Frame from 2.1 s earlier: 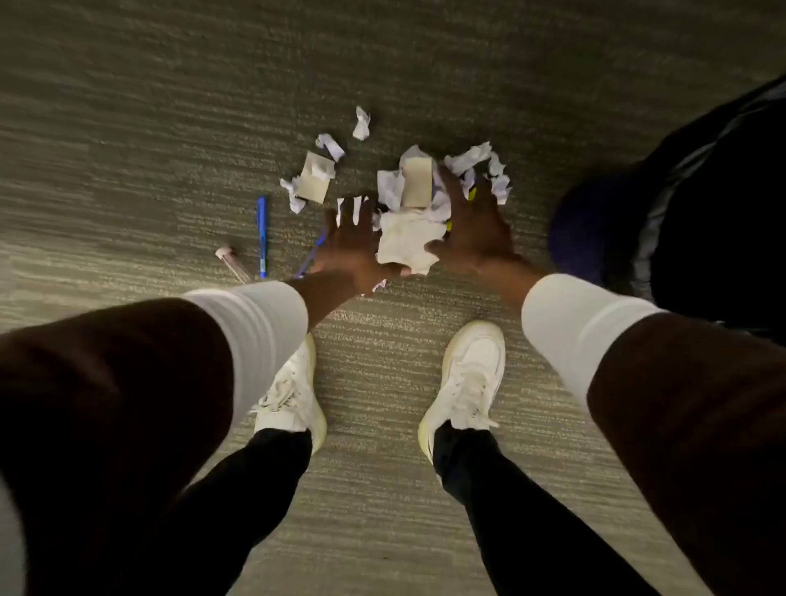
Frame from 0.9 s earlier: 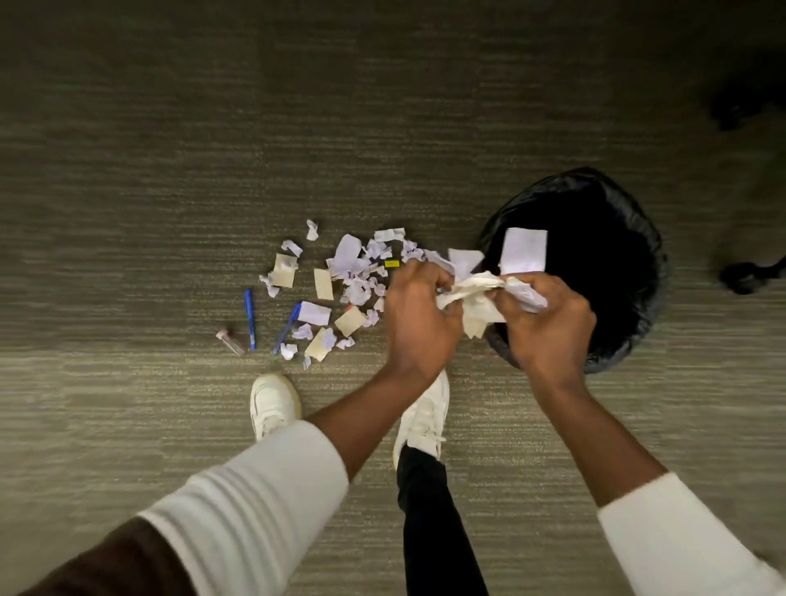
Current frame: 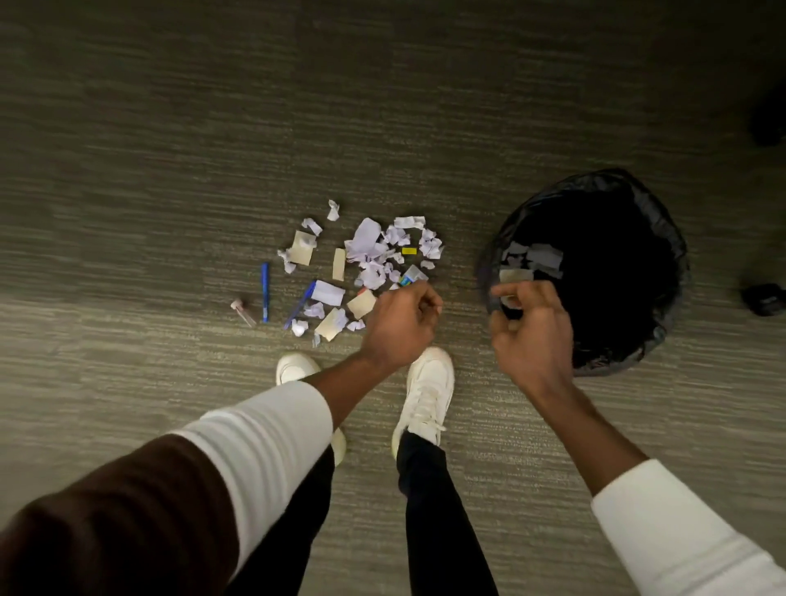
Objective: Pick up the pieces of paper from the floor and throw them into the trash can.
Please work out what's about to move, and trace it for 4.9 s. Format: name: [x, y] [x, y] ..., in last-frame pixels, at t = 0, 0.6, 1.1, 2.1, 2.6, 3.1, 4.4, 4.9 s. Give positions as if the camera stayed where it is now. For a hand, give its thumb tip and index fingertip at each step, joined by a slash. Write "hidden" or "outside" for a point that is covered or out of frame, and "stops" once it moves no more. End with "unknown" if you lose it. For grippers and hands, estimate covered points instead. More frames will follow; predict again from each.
bunch of crumpled paper scraps: [371, 253] [371, 253] [374, 255] [410, 276] [566, 285] [534, 279] hidden hidden
small yellow and blue wrapper: [409, 278] [409, 278] [409, 278] [409, 278] [409, 278] [409, 278] [409, 278] [432, 290]
left hand: [429, 313]/[437, 311] [327, 310]/[319, 290] [362, 287]/[376, 238] [393, 292]/[398, 279] [546, 299]/[547, 272] [430, 320]/[431, 315] [351, 310]/[359, 281] [354, 305]/[362, 293]
right hand: [499, 319]/[496, 295] [383, 330]/[407, 284] [398, 299]/[378, 265] [455, 304]/[445, 287] [597, 306]/[597, 283] [481, 344]/[472, 334] [408, 301]/[415, 268] [374, 299]/[369, 285]

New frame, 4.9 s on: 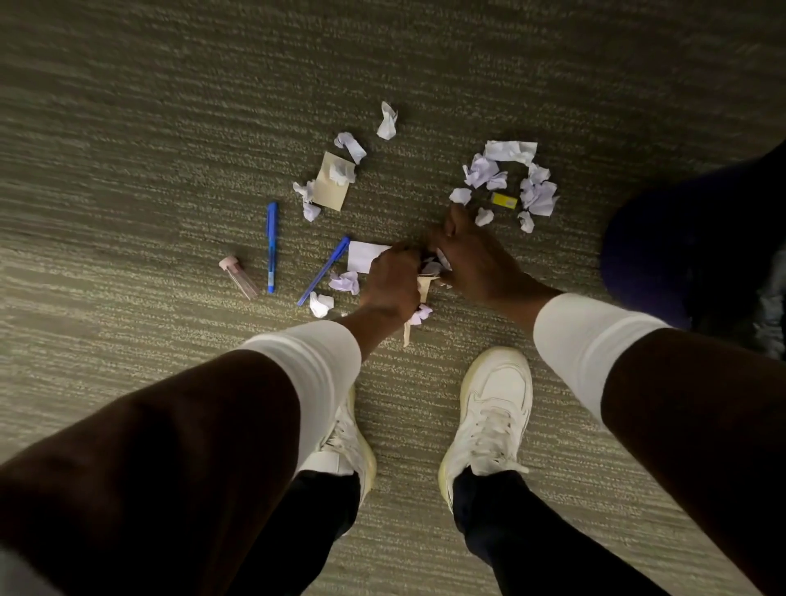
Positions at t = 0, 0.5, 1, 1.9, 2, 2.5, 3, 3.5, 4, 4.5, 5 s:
bunch of tan card and paper scraps: [425, 283] [460, 302] outside outside outside hidden hidden hidden hidden hidden hidden
bunch of crumpled paper scraps: [510, 175] [510, 175] [510, 175] [510, 175] [510, 175] [510, 175] [508, 167] [502, 223] [625, 276] outside outside
small yellow and blue wrapper: [673, 403] [746, 398] outside hidden hidden hidden hidden hidden hidden hidden hidden
small yellow and blue wrapper: [504, 200] [504, 200] [504, 200] [504, 200] [504, 200] [504, 200] [504, 197] [482, 232] stops
left hand: [407, 279]/[419, 260] [438, 293]/[435, 283] [734, 327]/[728, 305] [660, 307]/[683, 295] [573, 280]/[593, 273] [473, 242]/[457, 175] [485, 193]/[502, 161] [452, 242]/[461, 228] [568, 300]/[575, 271] outside [655, 368]/[676, 353]
right hand: [441, 272]/[435, 250] [496, 314]/[497, 297] outside outside [718, 343]/[725, 320] [522, 248]/[552, 172] [507, 195]/[512, 156] [528, 233]/[521, 224] [660, 297]/[643, 265] outside outside

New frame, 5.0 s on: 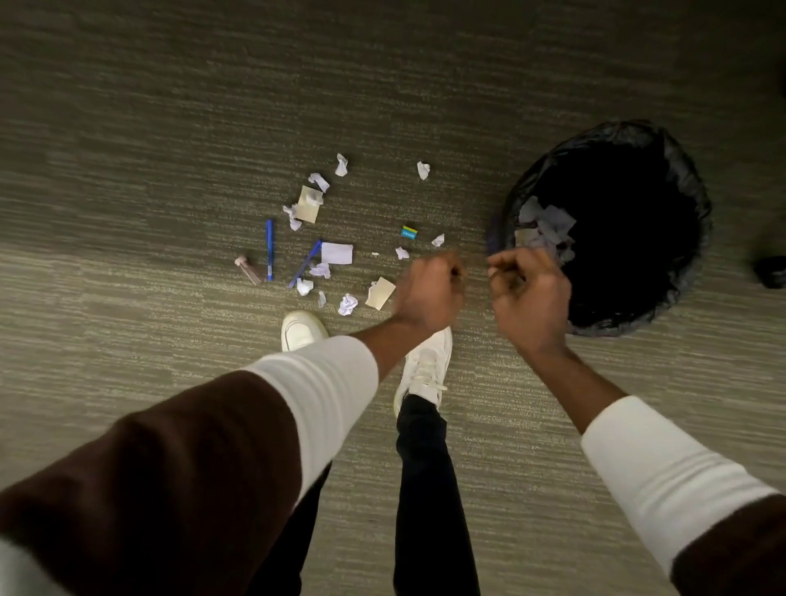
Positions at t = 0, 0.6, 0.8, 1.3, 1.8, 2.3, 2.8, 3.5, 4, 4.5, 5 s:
white paper slip: [336, 253] [336, 253] [336, 253] [337, 268] hidden hidden hidden [337, 298] [508, 255] hidden hidden
small yellow and blue wrapper: [409, 232] [409, 232] [409, 232] [406, 236] [401, 238] [396, 239] [398, 233] [439, 282] [562, 280] [560, 257] [560, 257]
left hand: [450, 281]/[463, 276] [339, 288]/[328, 253] [329, 269]/[344, 241] [312, 283]/[327, 275] [316, 289]/[336, 270] [318, 279]/[331, 269] [320, 282]/[334, 272] [326, 300]/[335, 289] [501, 256]/[501, 254] [559, 262]/[559, 253] [331, 314]/[319, 302]
right hand: [501, 275]/[495, 265] [392, 269]/[417, 224] [394, 261]/[408, 220] [405, 253]/[402, 248] [393, 255]/[389, 252] [375, 260]/[376, 251] [375, 251]/[376, 242] [401, 286]/[410, 283] [540, 264]/[543, 265] [601, 279]/[593, 268] [366, 317]/[396, 286]

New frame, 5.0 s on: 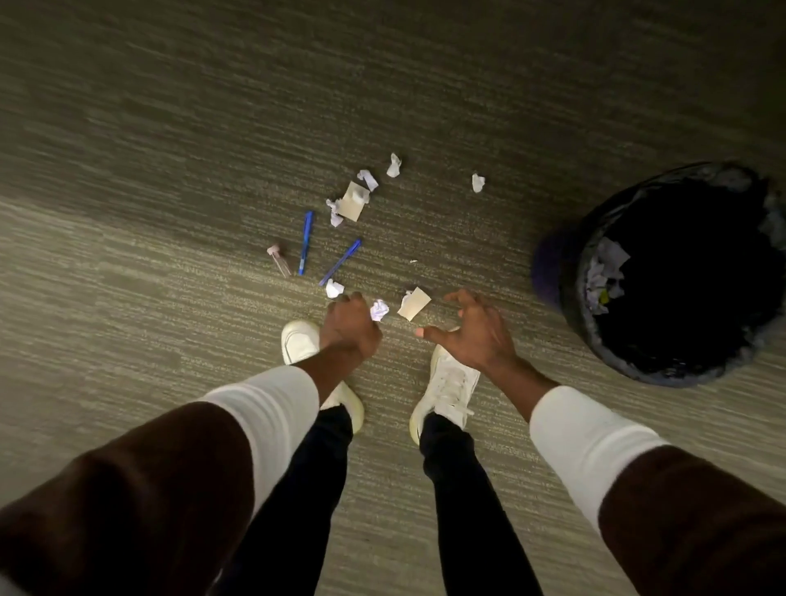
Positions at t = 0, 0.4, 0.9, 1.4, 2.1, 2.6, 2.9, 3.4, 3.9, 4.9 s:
tan paper card: [414, 304] [411, 308] [407, 315] [403, 321] [400, 337] [462, 319] [600, 309] hidden hidden hidden
crumpled paper ball: [379, 310] [379, 310] [387, 296] [409, 305] [406, 324] [488, 322] [634, 314] hidden hidden hidden
crumpled white paper scrap: [334, 289] [334, 289] [336, 288] [339, 287] [388, 298] [440, 310] [602, 283] hidden hidden hidden
small white paper wad: [478, 183] [478, 183] [478, 183] [478, 183] [478, 183] [478, 183] [478, 183] [478, 183] [478, 183] [410, 164]
left hand: [372, 321]/[359, 306] [349, 316]/[341, 290] [355, 306]/[348, 286] [339, 300]/[342, 291] [348, 305]/[352, 297] [436, 312]/[438, 310] [593, 289]/[592, 285] [737, 295]/[725, 271] [489, 257]/[489, 259] [358, 205]/[345, 194]
right hand: [415, 331]/[446, 301] [361, 313]/[395, 284] [384, 304]/[390, 285] [397, 312]/[408, 300] [409, 332]/[405, 321] [482, 321]/[482, 319] [618, 317]/[631, 309] [721, 309]/[738, 290] [541, 251]/[547, 227] [377, 187]/[391, 166]

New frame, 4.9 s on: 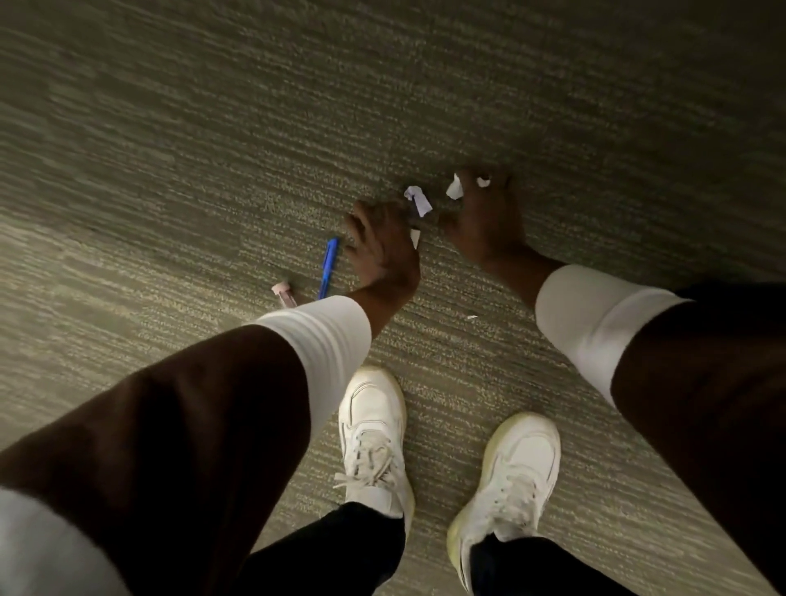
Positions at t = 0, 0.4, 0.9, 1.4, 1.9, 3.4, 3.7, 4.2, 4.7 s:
tan card with crumpled scraps: [415, 238] [411, 242] [454, 279] [635, 414] outside hidden hidden hidden hidden
crumpled lilac-white paper scrap: [419, 200] [457, 230] [517, 276] [675, 445] outside hidden hidden hidden hidden
twisted white paper scrap: [456, 187] [456, 187] [456, 187] [456, 187] [456, 187] [478, 252] [487, 271] [743, 389] hidden
left hand: [403, 234]/[386, 218] [395, 248]/[390, 229] [435, 289]/[432, 268] [600, 404]/[594, 373] outside [470, 260]/[472, 253] [489, 270]/[481, 269] [734, 409]/[738, 409] outside
right hand: [434, 212]/[456, 182] [422, 201]/[412, 183] [527, 270]/[517, 261] [705, 451]/[692, 437] outside [472, 315]/[473, 308] [482, 315]/[475, 313] [729, 492]/[696, 476] outside

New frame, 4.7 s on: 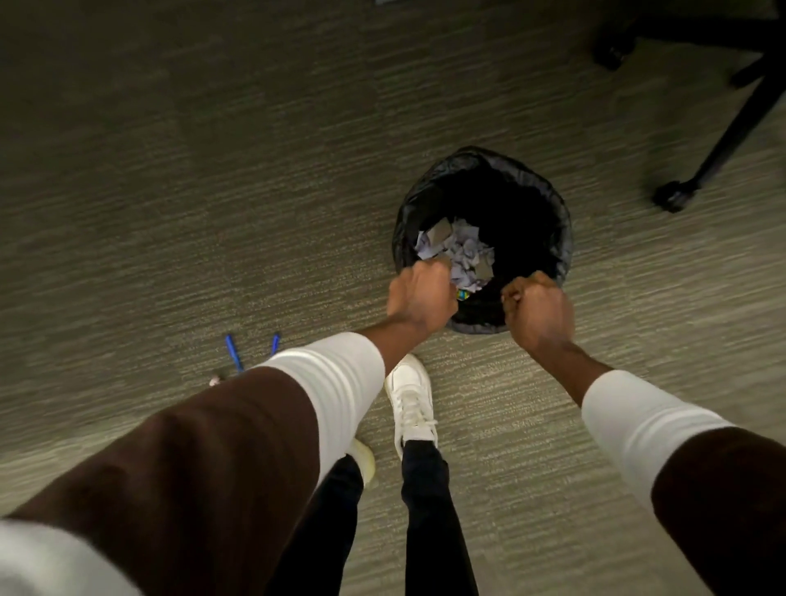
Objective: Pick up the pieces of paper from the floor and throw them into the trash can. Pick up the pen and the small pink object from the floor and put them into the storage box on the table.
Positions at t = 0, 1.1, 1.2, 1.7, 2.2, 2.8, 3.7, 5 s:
blue pen: [233, 353] [233, 353] [233, 353] [233, 353] [233, 353] [233, 353] [222, 369] hidden
blue pen with clear barrel: [275, 343] [275, 343] [275, 343] [275, 343] [275, 343] [243, 362] [226, 367] hidden
small pink-capped tube: [216, 381] [216, 381] [216, 381] [216, 381] [216, 381] [211, 388] [156, 412] hidden
left hand: [449, 286]/[443, 269] [312, 395]/[301, 400] [293, 406]/[283, 407] [204, 438]/[198, 437] [213, 388]/[208, 401] [218, 387]/[214, 398] [167, 410]/[169, 425] unknown
right hand: [512, 299]/[505, 295] [322, 399]/[318, 397] [301, 399]/[299, 399] [233, 415]/[236, 416] [259, 361]/[282, 350] [234, 364]/[242, 361] [220, 370]/[224, 369] unknown

